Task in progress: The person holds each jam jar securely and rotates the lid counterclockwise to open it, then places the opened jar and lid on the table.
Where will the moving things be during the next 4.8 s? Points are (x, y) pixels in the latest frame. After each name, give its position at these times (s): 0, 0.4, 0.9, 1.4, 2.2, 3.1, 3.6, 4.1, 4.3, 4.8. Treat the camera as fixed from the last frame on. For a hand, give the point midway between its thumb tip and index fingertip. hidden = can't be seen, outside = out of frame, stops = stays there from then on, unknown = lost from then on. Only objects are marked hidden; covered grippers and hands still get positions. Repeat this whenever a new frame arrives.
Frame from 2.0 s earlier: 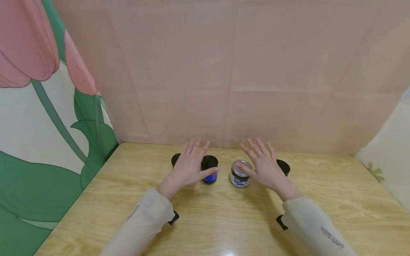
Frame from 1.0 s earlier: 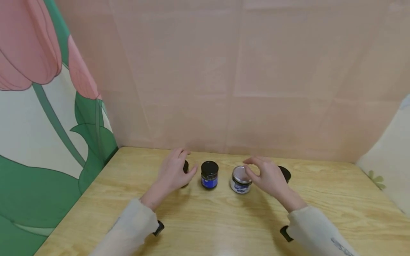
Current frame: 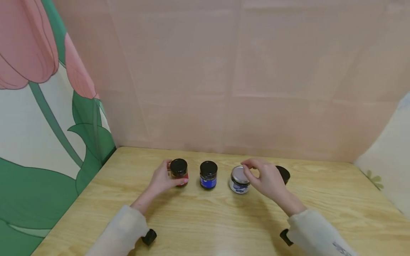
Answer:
red-label jam jar: (180, 176) (179, 175) (180, 176) (180, 171) (188, 178) (200, 186) (205, 186) stops
black lid of red-label jar: (179, 166) (179, 166) (179, 166) (180, 161) (196, 167) (215, 179) (220, 181) stops
left hand: (187, 170) (189, 174) (189, 176) (188, 172) (198, 179) (212, 189) (216, 190) (219, 191) stops
right hand: (251, 167) (251, 167) (248, 169) (245, 171) (242, 177) (229, 180) stops

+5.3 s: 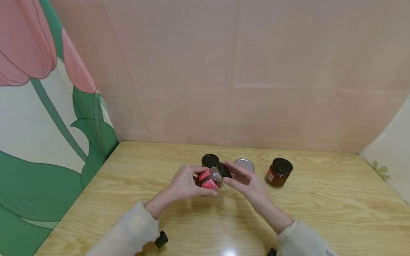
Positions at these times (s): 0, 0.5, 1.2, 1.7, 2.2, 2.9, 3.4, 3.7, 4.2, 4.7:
red-label jam jar: (209, 179) (210, 180) (210, 181) (208, 182) (210, 183) (209, 183) (208, 183) (209, 180) (203, 173) (199, 168)
left hand: (221, 182) (222, 182) (223, 184) (222, 184) (224, 186) (222, 185) (220, 186) (218, 182) (213, 175) (209, 170)
right hand: (233, 171) (235, 173) (233, 174) (232, 175) (232, 173) (231, 172) (231, 172) (241, 168) (241, 162) (241, 167)

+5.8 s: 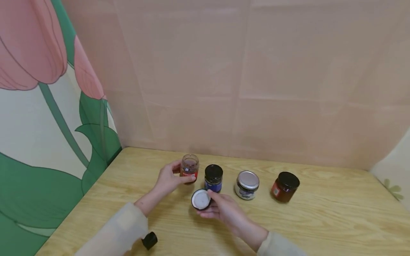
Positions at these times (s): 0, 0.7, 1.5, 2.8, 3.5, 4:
red-label jam jar: (189, 169) (184, 169) (183, 175) stops
black lid of red-label jar: (201, 200) (191, 203) (184, 205) (183, 205) (179, 208) (179, 208)
left hand: (199, 170) (194, 171) (193, 176) (191, 176) (187, 168) (192, 160)
right hand: (212, 195) (201, 199) (194, 201) (196, 203) (199, 201) (219, 192)

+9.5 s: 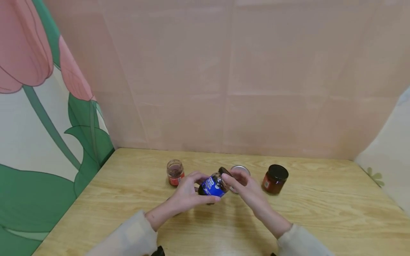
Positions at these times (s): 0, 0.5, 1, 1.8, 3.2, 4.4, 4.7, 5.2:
blue-label jam jar: (213, 187) (212, 186) (211, 187) (210, 185) (205, 177) stops
black lid of blue-label jar: (226, 175) (226, 173) (224, 175) (229, 173) (231, 184) (218, 197) (214, 199) (210, 201)
left hand: (223, 188) (223, 188) (222, 189) (219, 188) (214, 178) stops
right hand: (234, 174) (231, 175) (231, 175) (235, 173) (237, 183) (225, 197) (221, 201) (217, 206)

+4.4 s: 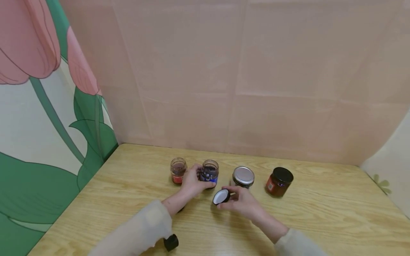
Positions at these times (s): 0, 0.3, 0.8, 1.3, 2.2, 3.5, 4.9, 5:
black lid of blue-label jar: (221, 197) (217, 200) (213, 201) (210, 203) stops
left hand: (218, 177) (218, 178) (217, 177) (217, 176) (218, 167) (233, 164) (250, 177) (250, 179)
right hand: (228, 198) (224, 201) (219, 206) (220, 210) (226, 201) (251, 187) (264, 186) (264, 186)

